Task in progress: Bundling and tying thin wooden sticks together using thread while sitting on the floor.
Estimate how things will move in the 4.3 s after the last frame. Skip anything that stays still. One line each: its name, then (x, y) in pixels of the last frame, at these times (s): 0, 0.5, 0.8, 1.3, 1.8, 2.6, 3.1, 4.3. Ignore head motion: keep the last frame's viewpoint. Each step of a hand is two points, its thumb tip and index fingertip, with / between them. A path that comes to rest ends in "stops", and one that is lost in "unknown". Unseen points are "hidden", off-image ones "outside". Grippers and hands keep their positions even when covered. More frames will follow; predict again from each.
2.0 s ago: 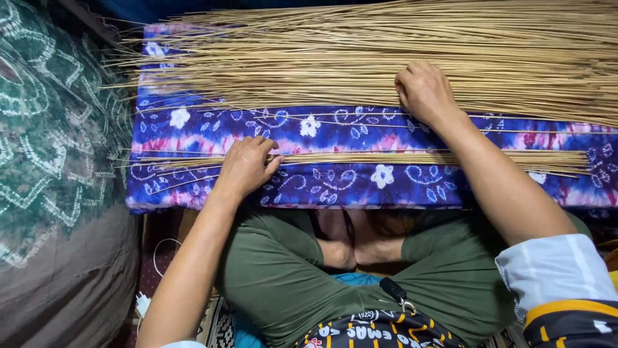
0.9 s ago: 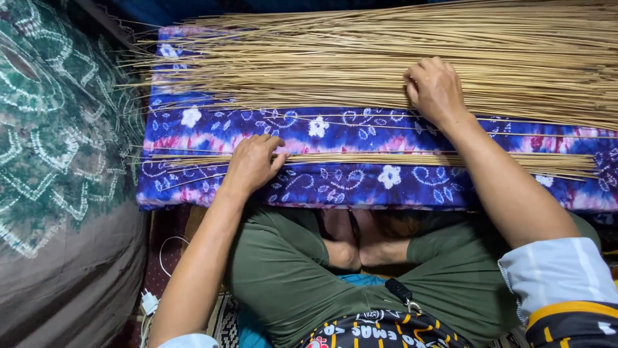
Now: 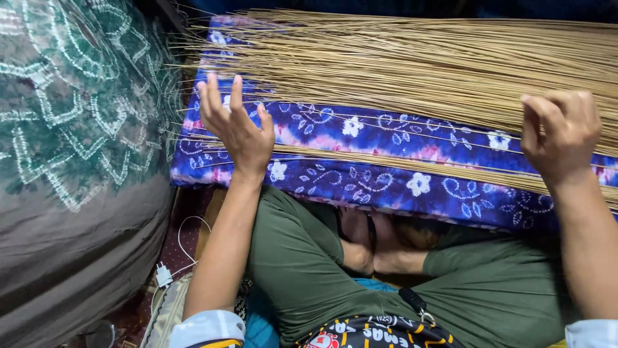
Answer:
single thin wooden stick: (396, 99) (414, 122) (419, 134) (419, 137) (417, 132) (425, 139) (429, 133) (436, 138)
left hand: (260, 105)/(239, 79) (275, 118)/(283, 97) (291, 136)/(306, 120) (290, 137)/(300, 125) (295, 134)/(297, 124) (306, 136)/(309, 132) (298, 134)/(309, 126) (293, 133)/(299, 126)
right hand: (531, 97)/(527, 97) (492, 134)/(493, 121) (337, 137)/(327, 132) (315, 129)/(313, 129) (323, 125)/(323, 126) (316, 132)/(319, 134) (323, 131)/(323, 127) (318, 128)/(316, 127)

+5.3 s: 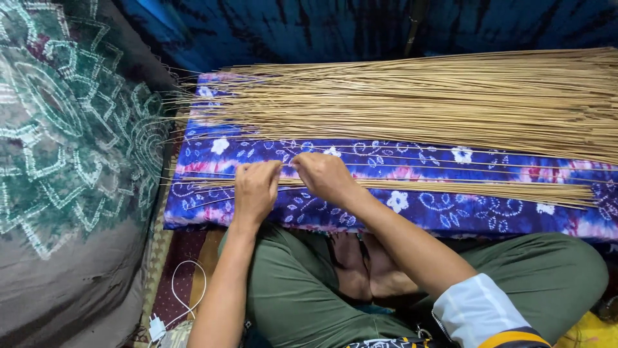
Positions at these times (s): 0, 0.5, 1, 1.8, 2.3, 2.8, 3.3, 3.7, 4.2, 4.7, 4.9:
single thin wooden stick: (406, 166) (406, 169) (407, 170) (409, 179) (409, 180) (405, 182) (407, 182) (398, 180) (400, 181) (388, 180) (384, 181)
left hand: (280, 170)/(282, 166) (268, 173)/(265, 178) (277, 177)/(277, 180) (297, 183)/(298, 186) (301, 183)/(302, 184) (311, 184)/(311, 186) (323, 186)/(324, 179) (320, 183)/(324, 178) (337, 182)/(338, 179) (355, 180)/(356, 177) (371, 182)/(376, 177)
right hand: (299, 166)/(298, 165) (304, 173)/(312, 174) (312, 173)/(321, 178) (321, 179)/(332, 187) (339, 177)/(349, 186) (337, 179)/(348, 188) (340, 178)/(352, 187) (361, 176)/(372, 185) (390, 184)/(396, 185) (414, 183)/(415, 180) (405, 185)/(406, 182)

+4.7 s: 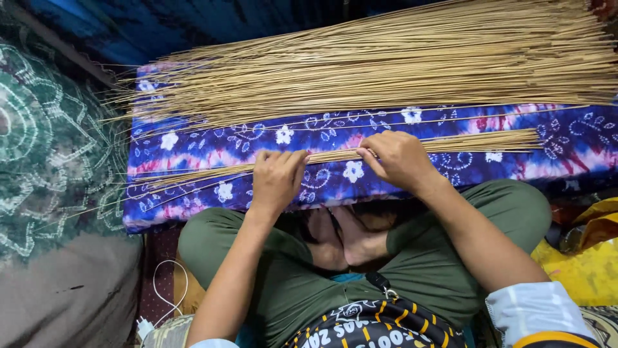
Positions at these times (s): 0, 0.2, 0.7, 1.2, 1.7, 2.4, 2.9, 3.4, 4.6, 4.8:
single thin wooden stick: (338, 152) (334, 153) (335, 156) (334, 155) (325, 152) (323, 153) (321, 152) (332, 144) (359, 142) (361, 142)
left hand: (306, 158)/(307, 155) (322, 157)/(326, 151) (330, 158)/(329, 153) (329, 160)/(331, 153) (315, 158)/(316, 146) (302, 156)/(300, 156) (288, 160)/(290, 157) (318, 158)/(319, 138) (398, 141)/(411, 128) (391, 143)/(410, 127)
right hand: (364, 151)/(365, 148) (354, 154)/(355, 151) (376, 147)/(384, 147) (398, 126)/(416, 143) (433, 111)/(452, 137) (451, 106)/(463, 125) (453, 110)/(475, 138) (419, 134)/(419, 128) (426, 131)/(420, 126) (427, 130)/(424, 125)

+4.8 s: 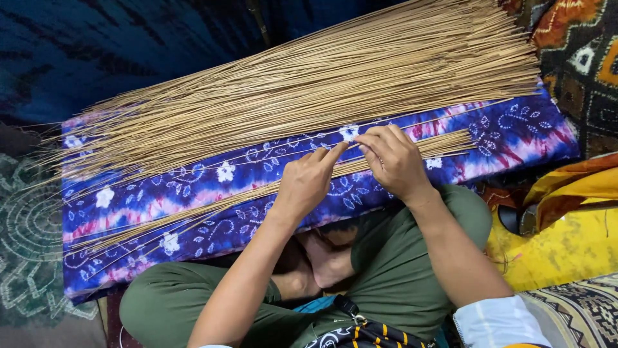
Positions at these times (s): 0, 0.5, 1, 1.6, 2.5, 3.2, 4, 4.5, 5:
single thin wooden stick: (299, 166) (302, 161) (305, 160) (283, 174) (280, 183) (291, 182) (302, 194) (297, 194) (280, 181)
left hand: (331, 161)/(345, 142) (325, 164)/(338, 145) (323, 165)/(336, 147) (305, 173)/(314, 156) (294, 184)/(293, 184) (294, 191)/(292, 189) (290, 201)/(292, 199) (275, 202)/(276, 197) (250, 196)/(254, 186)
right hand: (360, 143)/(357, 139) (357, 143)/(354, 137) (349, 147)/(350, 143) (360, 146)/(361, 140) (330, 166)/(338, 165) (332, 159)/(350, 169) (313, 182)/(323, 185) (305, 190)/(308, 185) (301, 173)/(304, 169)

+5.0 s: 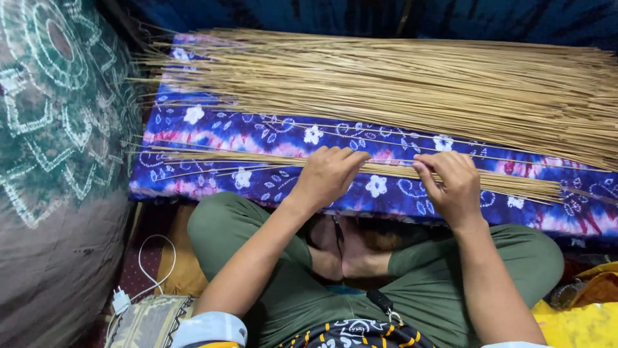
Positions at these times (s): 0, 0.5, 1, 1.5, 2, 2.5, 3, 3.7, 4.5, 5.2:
single thin wooden stick: (391, 161) (372, 157) (354, 151) (340, 150) (329, 153) (332, 148) (335, 148) (327, 146) (331, 147) (341, 154)
left hand: (359, 163)/(366, 156) (347, 161)/(356, 151) (325, 159)/(333, 148) (323, 156)/(327, 146) (309, 159)/(312, 156) (300, 157)/(305, 150) (303, 159)/(308, 154) (294, 154)/(296, 151) (286, 149)/(286, 147) (312, 158)/(314, 155)
right hand: (414, 163)/(416, 160) (401, 157)/(402, 153) (370, 151)/(367, 144) (343, 151)/(339, 147) (337, 150)/(341, 151) (334, 153)/(335, 148) (328, 152)/(328, 149) (331, 146)/(326, 143) (326, 149)/(323, 147) (323, 158)/(322, 159)

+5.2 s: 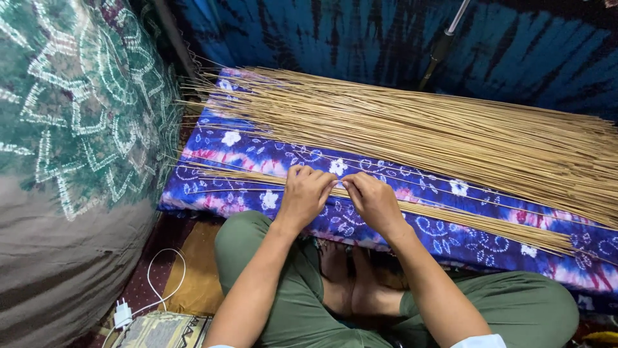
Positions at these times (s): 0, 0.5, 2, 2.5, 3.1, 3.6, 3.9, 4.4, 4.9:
single thin wooden stick: (362, 183) (364, 183) (379, 171) (390, 174) (395, 174) hidden hidden hidden hidden
small bundle of thin sticks: (367, 198) (367, 198) (367, 198) (367, 198) (367, 198) (381, 203) stops
left hand: (334, 183)/(336, 180) (335, 182)/(335, 182) (306, 167)/(305, 166) (285, 161)/(289, 156) (267, 164)/(273, 156) (292, 178)/(297, 177) (304, 190)/(304, 179) (302, 185)/(304, 183) (301, 184)/(299, 181)
right hand: (345, 184)/(344, 184) (355, 184)/(358, 189) (483, 201)/(489, 204) (513, 205)/(514, 201) (543, 221)/(544, 216) (520, 228)/(521, 220) (502, 227)/(501, 212) (481, 231)/(482, 216) (484, 227)/(485, 219)

